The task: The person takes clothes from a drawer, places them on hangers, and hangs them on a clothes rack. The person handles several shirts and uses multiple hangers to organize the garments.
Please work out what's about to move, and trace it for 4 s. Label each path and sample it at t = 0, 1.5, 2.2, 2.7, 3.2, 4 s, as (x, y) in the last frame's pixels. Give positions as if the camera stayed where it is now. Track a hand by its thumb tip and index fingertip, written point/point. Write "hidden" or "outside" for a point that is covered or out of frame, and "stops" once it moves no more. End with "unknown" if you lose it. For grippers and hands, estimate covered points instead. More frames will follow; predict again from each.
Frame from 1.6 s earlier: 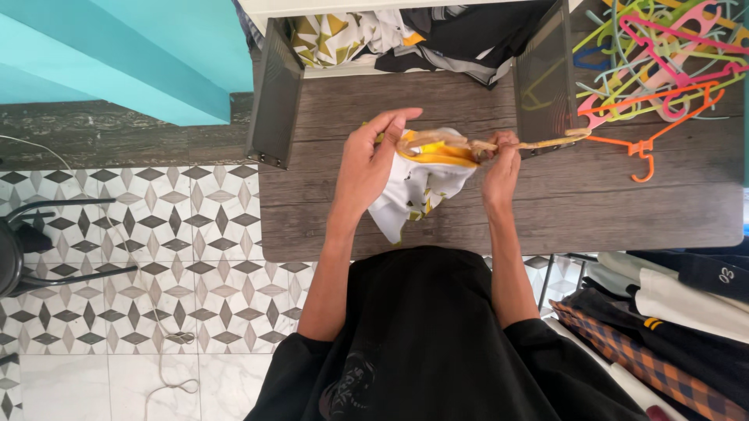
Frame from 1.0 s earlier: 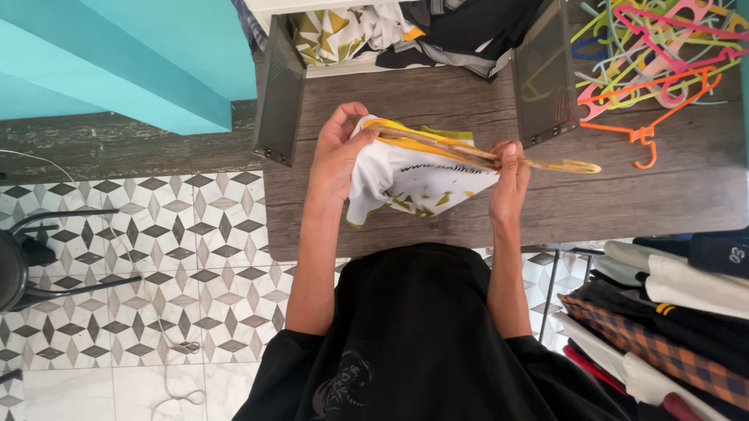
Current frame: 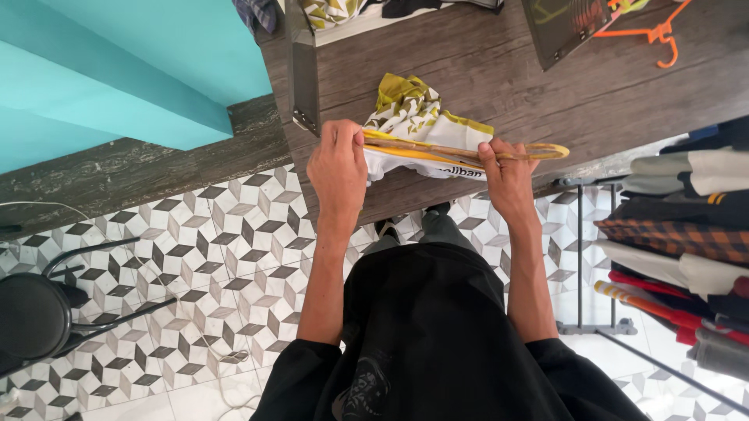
white jersey with yellow collar: (415, 140) (691, 229) (710, 226) (704, 216) (707, 227) (710, 212)
tan hanger: (462, 156) outside outside outside outside (741, 167)
left hand: (357, 138)/(357, 137) (550, 156)/(551, 153) (639, 183)/(690, 169) (608, 164)/(637, 160) (680, 202)/(672, 186) (614, 198)/(601, 188)
right hand: (482, 146)/(484, 162) outside outside outside outside outside

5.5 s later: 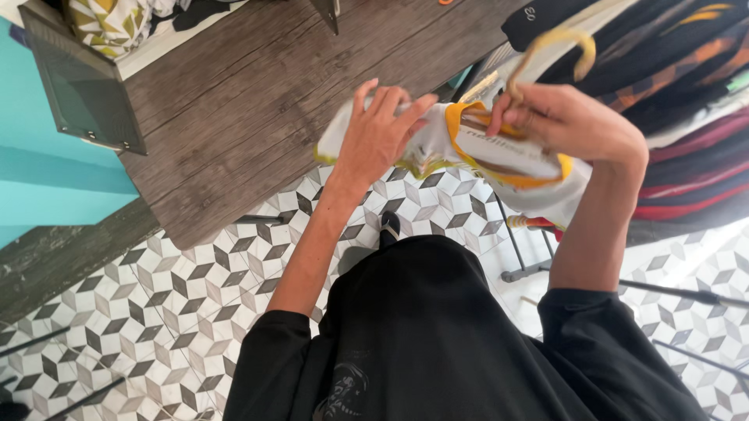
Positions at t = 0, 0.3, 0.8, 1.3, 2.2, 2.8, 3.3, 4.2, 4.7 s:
white jersey with yellow collar: (451, 146) (436, 169) (399, 205) (417, 224) (530, 293) (585, 249) (592, 245) (622, 225) (648, 195)
tan hanger: (506, 115) (480, 114) (413, 211) (436, 269) (712, 298) (735, 248) outside outside outside
left hand: (425, 125)/(437, 92) (378, 152)/(383, 141) (346, 239)/(333, 237) (366, 304)/(367, 292) (445, 317)/(457, 303) (621, 279)/(629, 248) (632, 264)/(642, 245) (672, 264)/(694, 242) (663, 238)/(707, 210)
right hand: (512, 113)/(497, 119) (486, 98)/(487, 97) (440, 180)/(442, 162) (426, 271)/(420, 255) (686, 288)/(659, 284) (693, 239)/(669, 238) outside outside (694, 220)/outside

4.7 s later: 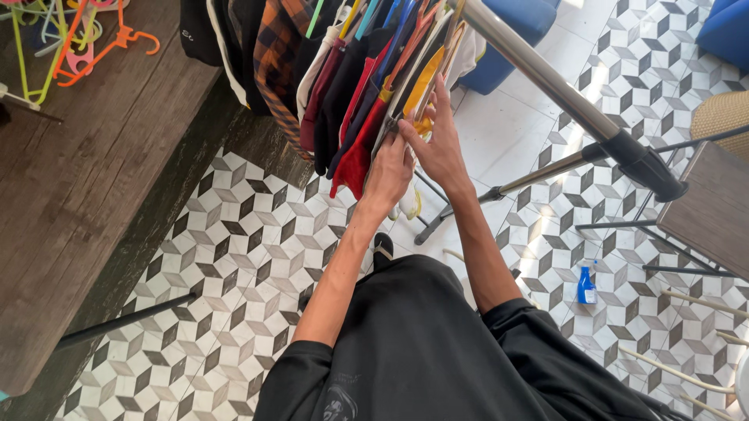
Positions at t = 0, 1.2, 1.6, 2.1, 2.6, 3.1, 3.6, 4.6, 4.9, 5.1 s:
white jersey with yellow collar: (431, 99) (426, 125) (445, 144) (445, 144) (445, 144) hidden hidden hidden hidden hidden
orange hanger: (118, 36) (118, 36) (118, 36) (118, 36) (118, 36) (118, 36) (118, 36) (121, 29) (91, 102) (100, 178)
left hand: (406, 147)/(407, 106) (352, 243)/(348, 237) (332, 261)/(335, 253) (238, 328)/(238, 319) (172, 297)/(170, 287) (85, 167)/(85, 158) (78, 130)/(81, 124) (84, 124)/(65, 112) (76, 142)/(73, 137) (94, 207)/(102, 207)
right hand: (402, 121)/(440, 76) (351, 236)/(362, 218) (344, 265)/(341, 249) (252, 320)/(252, 311) (187, 286)/(192, 283) (142, 132)/(142, 138) (120, 88)/(130, 92) (144, 92)/(142, 89) (154, 121)/(149, 121) (145, 161)/(127, 159)

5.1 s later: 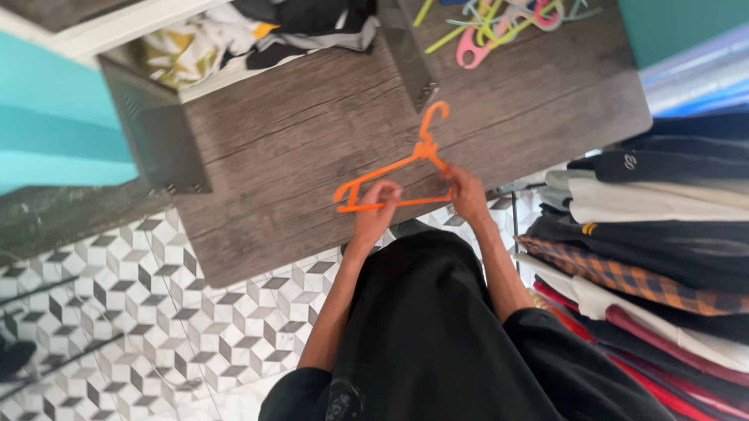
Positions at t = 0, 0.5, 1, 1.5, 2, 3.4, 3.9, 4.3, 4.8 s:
orange hanger: (419, 161) (331, 191) (302, 172) (306, 148) stops
yellow and white geometric shirt: (187, 53) (187, 53) (187, 53) (187, 53) (205, 45) (228, 52) (238, 61) (265, 62) (301, 69)
dark grey shirt with pink print: hidden hidden hidden hidden hidden (294, 111) (330, 76) (343, 41) (390, 81)
black garment with small green logo: hidden hidden hidden hidden hidden hidden (289, 124) (289, 124) (327, 124)
left hand: (399, 191)/(397, 187) (314, 229)/(318, 228) (311, 205)/(283, 176) (319, 195)/(284, 173) (320, 197)/(286, 177) (277, 110)/(261, 107) (234, 171)/(242, 161) (233, 181)/(245, 162) (330, 145)/(298, 112)
right hand: (454, 178)/(445, 162) (392, 191)/(377, 181) (362, 155)/(351, 147) (254, 81)/(246, 69) (253, 87)/(255, 78) (300, 131)/(302, 116) (362, 61)/(352, 66) (388, 11)/outside (426, 32)/(404, 25)

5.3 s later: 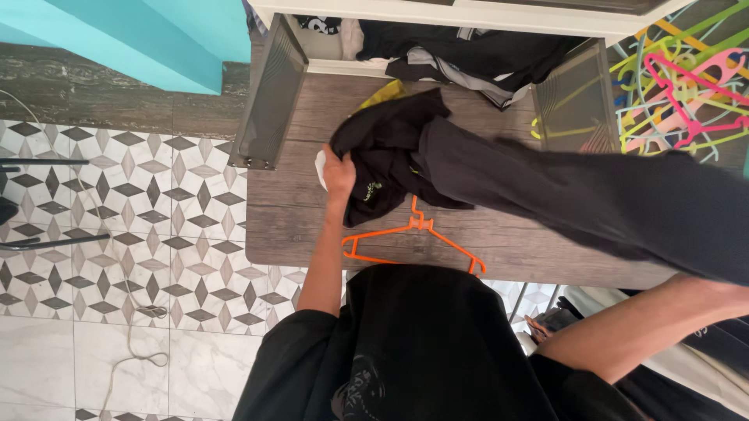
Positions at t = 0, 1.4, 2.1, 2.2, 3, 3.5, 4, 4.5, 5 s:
orange hanger: (419, 230) (419, 230) (419, 230) (419, 230) (419, 230) (419, 230) (419, 230) (415, 236) (497, 213)
yellow and white geometric shirt: (384, 96) (349, 90) stops
dark grey shirt with pink print: (573, 193) (428, 141) (400, 173) (398, 169) (419, 213) (488, 167) (451, 134) (406, 141) (395, 145)
black garment with small green logo: (384, 158) (346, 62) stops
left hand: (349, 152)/(333, 141) (397, 141)/(391, 112) (377, 193)/(343, 170) (374, 195)/(338, 177) (339, 196)/(339, 187) (421, 194)/(410, 169) (371, 163)/(352, 134) (358, 175)/(354, 177) (368, 181)/(358, 168)
right hand: outside (383, 205)/(380, 177) (392, 173)/(405, 183) (393, 182)/(397, 190) (528, 191)/(520, 187) (629, 212)/(628, 182) (509, 182)/(507, 176) (424, 234)/(431, 223) (554, 212)/(526, 206)

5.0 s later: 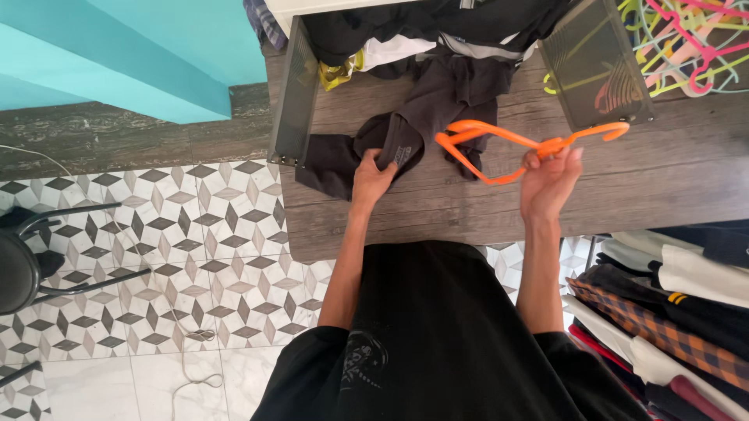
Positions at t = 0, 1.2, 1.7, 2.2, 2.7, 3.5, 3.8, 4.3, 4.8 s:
orange hanger: (532, 150) (494, 148) (489, 151) (456, 137) (486, 136) (549, 159) (592, 191) (581, 272) (543, 325)
dark grey shirt with pink print: (415, 123) (446, 175) (466, 170) (443, 165) (457, 164) (462, 162) (459, 180) (482, 215) (471, 245)
left hand: (394, 161)/(382, 151) (408, 165)/(403, 142) (432, 161)/(404, 119) (378, 149)/(358, 142) (393, 162)/(386, 138) (352, 167)/(350, 152) (320, 171)/(321, 166) (438, 230)/(430, 219) (437, 280)/(418, 266)
right hand: (588, 147)/(557, 148) (502, 110)/(518, 109) (471, 129)/(468, 114) (511, 135)/(515, 121) (520, 125)/(524, 108) (550, 113)/(546, 118) (585, 130)/(575, 134) (573, 196)/(566, 189) (539, 271)/(530, 266)

